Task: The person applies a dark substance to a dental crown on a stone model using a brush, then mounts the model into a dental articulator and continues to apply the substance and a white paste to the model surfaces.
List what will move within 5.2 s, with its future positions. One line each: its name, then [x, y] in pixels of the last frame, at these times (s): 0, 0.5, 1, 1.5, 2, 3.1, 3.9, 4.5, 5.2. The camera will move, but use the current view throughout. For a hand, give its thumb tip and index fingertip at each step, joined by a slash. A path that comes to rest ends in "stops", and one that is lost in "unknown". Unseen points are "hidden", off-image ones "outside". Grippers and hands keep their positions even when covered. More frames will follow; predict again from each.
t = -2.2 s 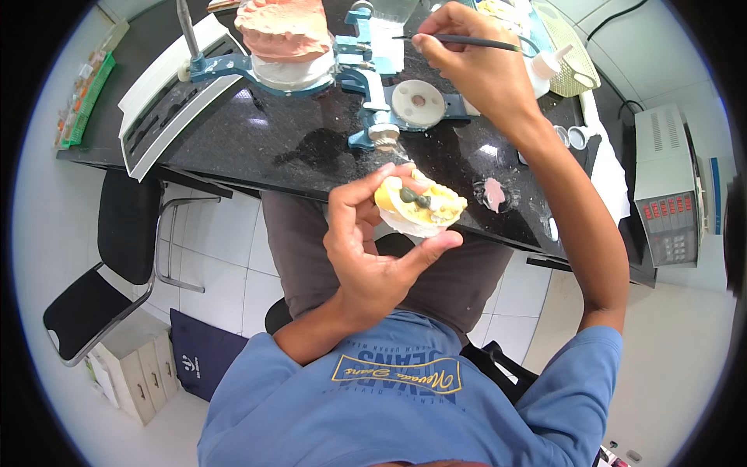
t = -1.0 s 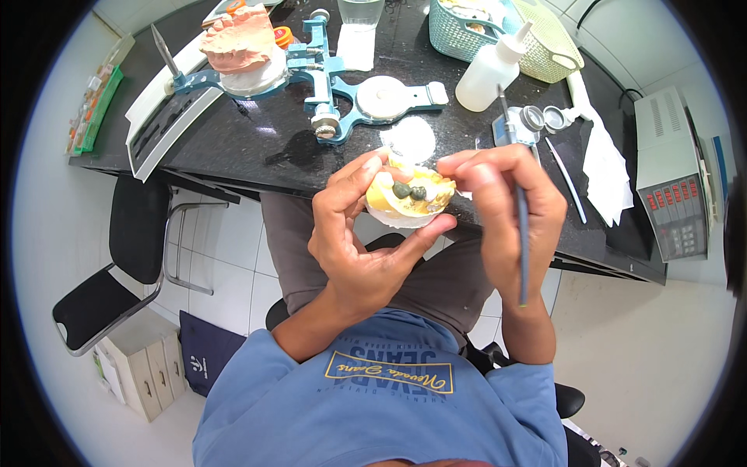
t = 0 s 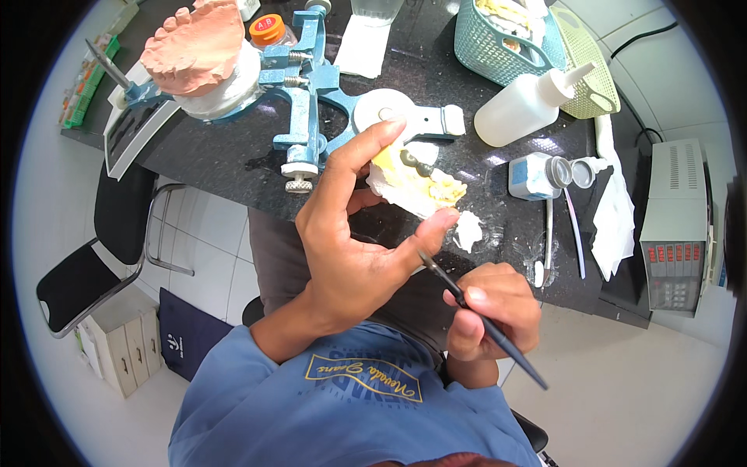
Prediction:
dark-handled brush: [481, 318] [520, 307] [490, 279] [492, 288] [494, 298] [473, 275] stops
left hand: [437, 215]/[390, 123] [441, 206]/[381, 124] [428, 210]/[372, 150] [427, 209]/[372, 150] [437, 202]/[386, 129] [432, 209]/[385, 137] [430, 203]/[393, 133] [437, 205]/[392, 132] [434, 206]/[394, 138]
right hand: [461, 310]/[483, 296] [501, 290]/[517, 275] [477, 267]/[502, 257] [484, 276]/[503, 266] [474, 293]/[501, 291] [444, 261]/[483, 263] [440, 258]/[477, 264] [448, 258]/[481, 265] [442, 262]/[479, 268]

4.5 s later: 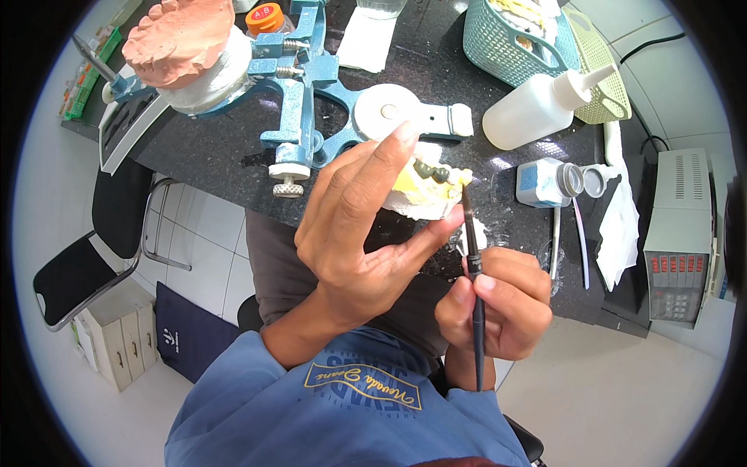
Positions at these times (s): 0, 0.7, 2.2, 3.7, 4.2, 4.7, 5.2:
yellow dental stone model: [425, 189] [426, 189] [436, 226] hidden [406, 232] [406, 234] [402, 229]
dark-handled brush: [476, 284] [476, 285] [529, 293] [474, 312] [471, 311] [475, 312] [515, 303]
left hand: [441, 209]/[396, 129] [438, 210]/[398, 136] [427, 262]/[419, 150] unknown
right hand: [451, 268]/[488, 278] [445, 272]/[485, 280] [477, 289]/[497, 253] [454, 303]/[479, 292] [449, 306]/[477, 293] [452, 304]/[482, 292] [510, 314]/[530, 294]

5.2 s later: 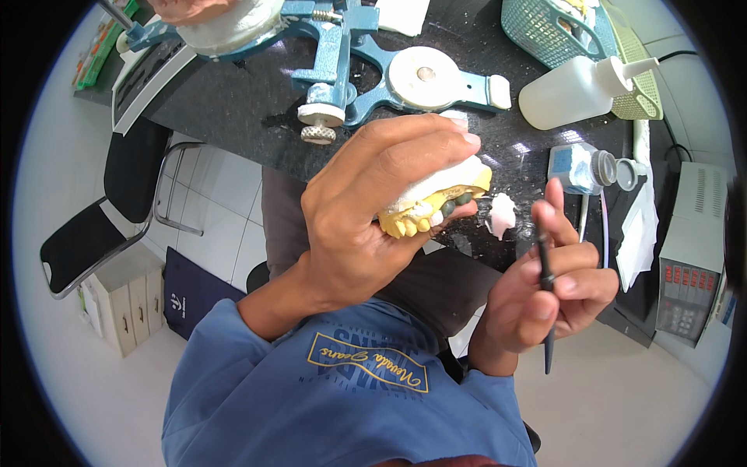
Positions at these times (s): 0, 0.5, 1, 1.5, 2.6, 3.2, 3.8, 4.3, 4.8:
yellow dental stone model: [435, 195] [446, 68] [440, 187] [437, 175] [428, 179] stops
dark-handled brush: [546, 286] hidden outside [608, 181] [493, 282] [498, 285] [500, 286] stops
left hand: [465, 207]/[471, 144] [470, 198]/[469, 130] [464, 197]/[457, 130] [466, 182]/[454, 117] [466, 193]/[462, 128] [454, 189]/[461, 130] stops

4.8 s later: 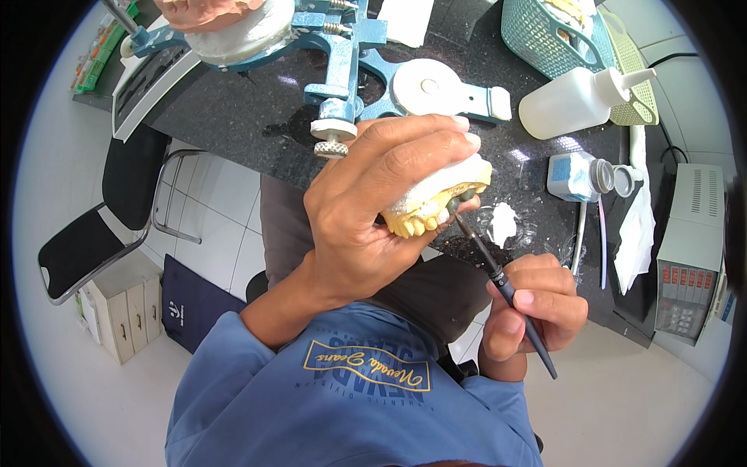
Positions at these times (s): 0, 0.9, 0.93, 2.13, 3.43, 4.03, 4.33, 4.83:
right hand: [494, 301]/[520, 296] [485, 305]/[513, 302] [484, 305]/[512, 301] [481, 304]/[510, 302] [494, 304]/[523, 298] [480, 305]/[511, 301] [482, 309]/[511, 303] [487, 304]/[514, 301]

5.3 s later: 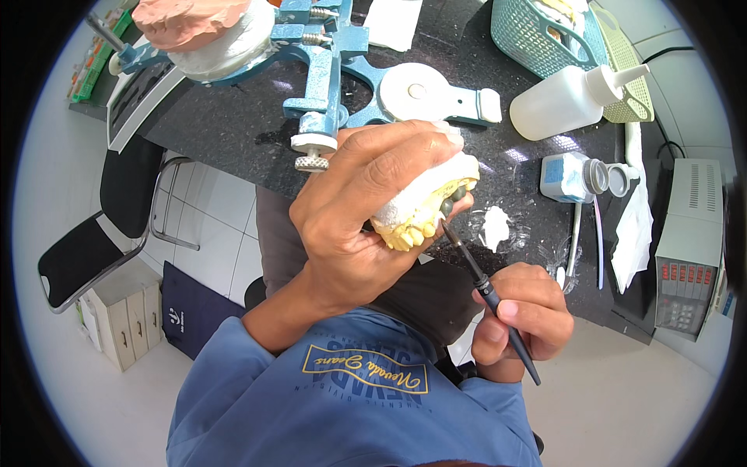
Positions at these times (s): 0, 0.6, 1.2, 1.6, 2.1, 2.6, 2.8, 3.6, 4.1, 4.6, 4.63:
yellow dental stone model: [425, 200] hidden hidden [417, 201] [417, 207] [517, 279] [516, 294] [480, 331] [460, 330] [459, 322] [459, 322]
dark-handled brush: [493, 301] [499, 296] [491, 300] [488, 303] [639, 342] [628, 280] [646, 298] [572, 365] [559, 368] [555, 363] [555, 362]
white tissue sheet: [633, 239] [633, 239] [633, 239] [633, 239] [633, 239] [639, 254] [652, 276] [503, 289] [473, 309] stops
right hand: [473, 312]/[508, 302] [488, 310]/[514, 296] [474, 313]/[505, 304] [471, 311]/[500, 309] [676, 306]/[677, 281] [626, 262]/[640, 258] [657, 271]/[661, 267] [535, 332]/[545, 311] [506, 349]/[521, 328] [503, 345]/[517, 321] [503, 344]/[517, 320]

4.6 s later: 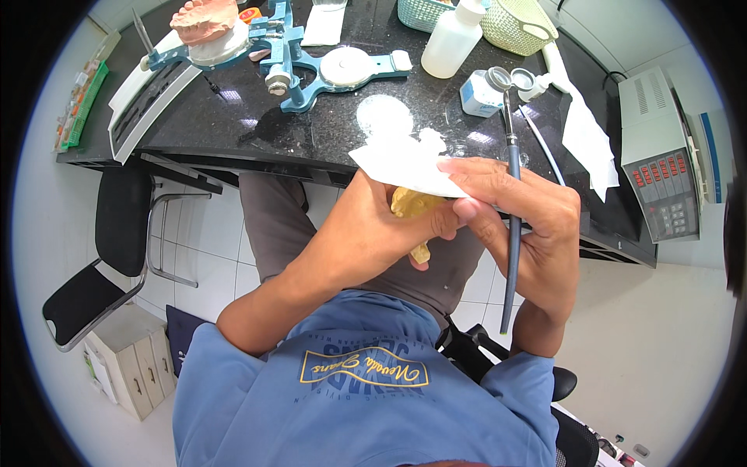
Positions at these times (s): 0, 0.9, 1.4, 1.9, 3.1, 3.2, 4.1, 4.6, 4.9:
yellow dental stone model: [416, 207] [411, 208] [424, 212] [416, 215] [449, 147] [450, 141] [423, 167] [424, 174] [411, 165]
dark-handled brush: [515, 210] [522, 212] [530, 216] [517, 216] [565, 216] [543, 205] [504, 203] [507, 190] [528, 215]
white tissue sheet: [407, 168] [410, 169] [415, 163] [412, 166] [599, 151] stops
left hand: [474, 212]/[455, 170] [476, 206]/[456, 191] [481, 218]/[464, 196] [482, 209]/[462, 186] [412, 138]/[444, 110] [434, 154]/[419, 99] [420, 208]/[353, 127] [419, 215]/[401, 135] [408, 205]/[385, 138]
right hand: [456, 206]/[458, 179] [456, 203]/[463, 174] [468, 194]/[473, 175] [458, 206]/[463, 184] [477, 211]/[526, 170] [440, 210]/[497, 159] [453, 199]/[472, 140] [458, 204]/[467, 139] [485, 175]/[516, 131]

